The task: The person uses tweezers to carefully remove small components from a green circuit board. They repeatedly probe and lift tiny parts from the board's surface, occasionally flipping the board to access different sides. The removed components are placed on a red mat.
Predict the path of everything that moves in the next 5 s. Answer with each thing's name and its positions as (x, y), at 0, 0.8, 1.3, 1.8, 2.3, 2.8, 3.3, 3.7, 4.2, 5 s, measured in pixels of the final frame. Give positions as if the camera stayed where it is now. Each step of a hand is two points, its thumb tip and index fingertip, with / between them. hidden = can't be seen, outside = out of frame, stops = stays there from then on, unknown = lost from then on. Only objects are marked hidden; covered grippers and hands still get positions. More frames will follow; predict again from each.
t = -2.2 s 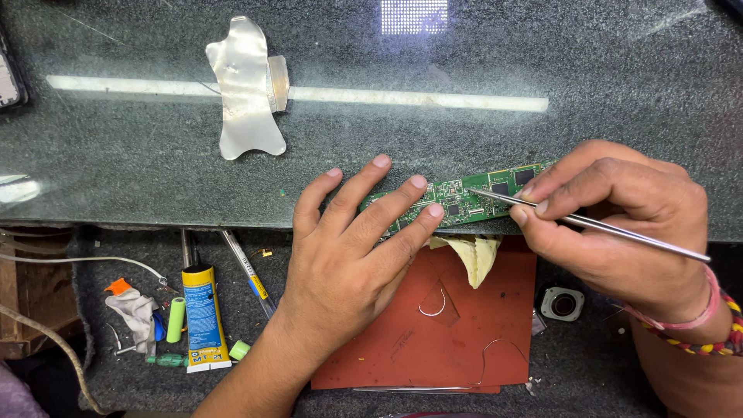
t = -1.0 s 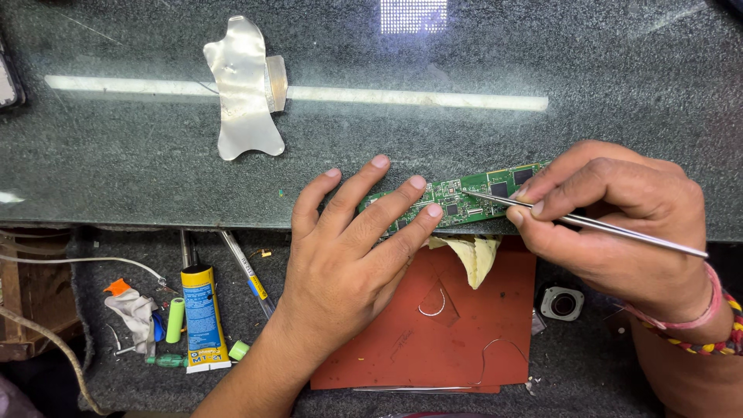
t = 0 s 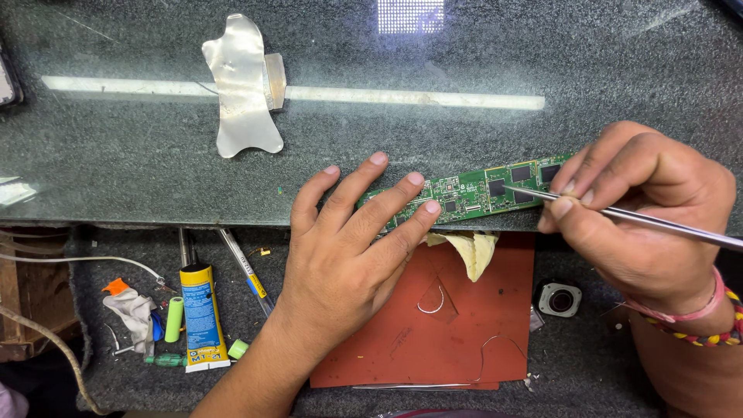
green circuit board: (463, 196) (464, 198) (468, 192) (483, 170) (473, 152) (468, 148) (468, 146) (466, 146) stops
metal tweezers: (629, 217) (620, 242) (623, 231) (628, 225) (534, 287) (528, 283) (525, 282) stops
left hand: (412, 238)/(432, 209) (414, 238)/(431, 209) (394, 254)/(398, 192) (416, 259)/(400, 228) (446, 262)/(423, 240) stops
right hand: (560, 200)/(591, 211) (538, 226)/(575, 235) (547, 213)/(582, 224) (553, 197)/(592, 204) (473, 255)/(512, 266) (467, 251)/(506, 264) (466, 248)/(505, 261) (465, 251)/(503, 262) (469, 246)/(507, 258) (464, 253)/(503, 261)

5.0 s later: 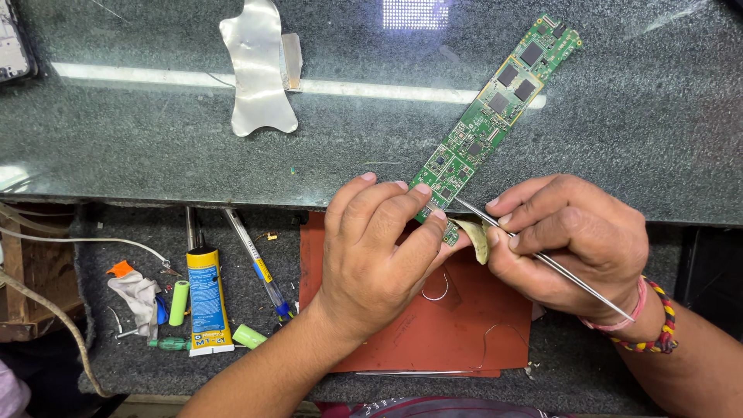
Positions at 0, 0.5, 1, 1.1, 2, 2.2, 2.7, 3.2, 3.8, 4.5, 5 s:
metal tweezers: (544, 259) (547, 258) (552, 256) (556, 249) stops
right hand: (483, 235)/(524, 243) (483, 233)/(526, 242) (488, 228)/(532, 238) (495, 219)/(537, 233) (498, 208)/(538, 226) (496, 215)/(537, 229) (498, 214)/(539, 227) (497, 216)/(540, 230) (500, 210)/(543, 227) (498, 215)/(542, 229) (496, 215)/(540, 229)

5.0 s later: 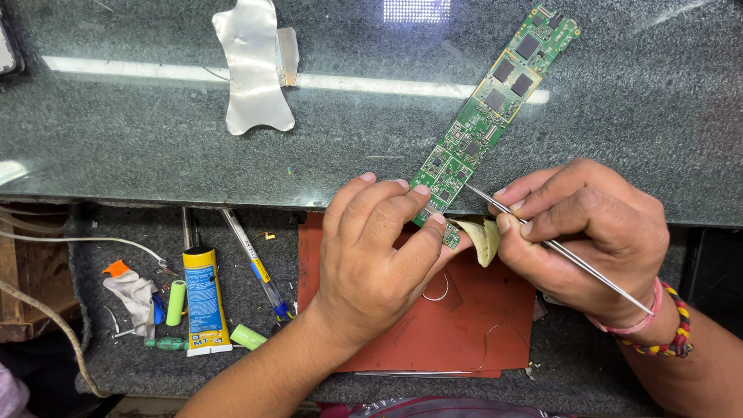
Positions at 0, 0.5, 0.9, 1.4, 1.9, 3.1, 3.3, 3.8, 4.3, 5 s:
green circuit board: (482, 122) (481, 122) (481, 122) (482, 122) (480, 120) (479, 120) (479, 122) (489, 143) stops
metal tweezers: (560, 248) (565, 244) (562, 246) (564, 244) (560, 247) (565, 241) (568, 241) (581, 246) stops
left hand: (461, 243)/(439, 222) (461, 243)/(436, 222) (459, 243)/(437, 222) (461, 240)/(439, 222) (458, 239)/(438, 222) (458, 241)/(436, 223) (463, 243)/(436, 224) (459, 242)/(426, 233) (456, 238)/(447, 206) (455, 237)/(448, 207)

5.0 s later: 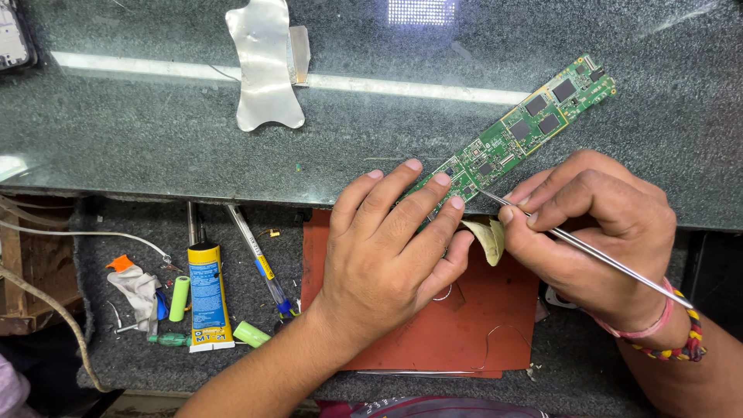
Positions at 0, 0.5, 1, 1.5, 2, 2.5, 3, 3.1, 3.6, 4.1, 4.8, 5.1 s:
green circuit board: (500, 145) (498, 143) (501, 148) (508, 142) (517, 134) stops
metal tweezers: (585, 248) (585, 244) (640, 228) (618, 238) (579, 252) (583, 252) (574, 252) (573, 252) (588, 251) stops
left hand: (462, 236)/(457, 206) (464, 237)/(457, 206) (470, 272)/(438, 198) (457, 261)/(423, 183) (463, 251)/(430, 194) stops
right hand: (503, 212)/(542, 224) (503, 211)/(541, 223) (567, 205)/(597, 201) (549, 226)/(576, 223) (518, 245)/(549, 248) (518, 241)/(553, 250) (512, 246)/(544, 252) (512, 245)/(543, 252) (518, 239)/(551, 246) stops

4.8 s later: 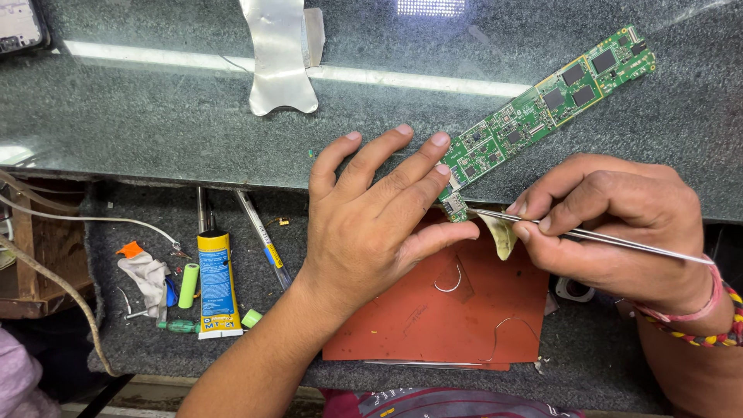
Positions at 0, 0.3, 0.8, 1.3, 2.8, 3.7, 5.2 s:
metal tweezers: (590, 236) (593, 233) (606, 235) (593, 240) (594, 242) (593, 239) (602, 228)
left hand: (474, 233)/(439, 178) (474, 232)/(439, 177) (474, 231)/(437, 176) (477, 229)/(441, 174) (477, 227)/(440, 173) (476, 226)/(438, 174) (484, 256)/(442, 183)

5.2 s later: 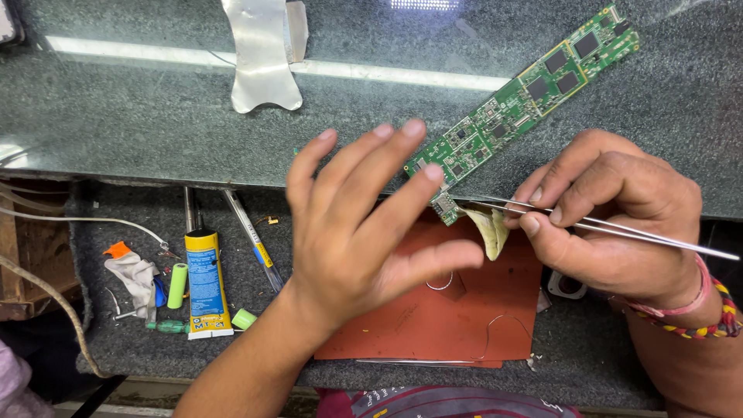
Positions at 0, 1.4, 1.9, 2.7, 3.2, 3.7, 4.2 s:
green circuit board: (515, 109) (515, 109) (515, 109) (522, 108) (522, 109) (513, 100) (484, 86)
metal tweezers: (598, 226) (581, 221) (591, 220) (584, 237) (583, 239) (582, 245) (577, 245)
left hand: (478, 257)/(435, 182) (498, 415)/(518, 383) (496, 317)/(519, 293) (461, 232)/(454, 187) (463, 231)/(454, 189) (464, 231)/(452, 190) (466, 224)/(450, 190)
right hand: (528, 215)/(561, 226) (518, 217)/(552, 225) (524, 217)/(555, 217) (508, 234)/(546, 235) (507, 235)/(549, 238) (503, 231)/(548, 238) (494, 221)/(545, 234)

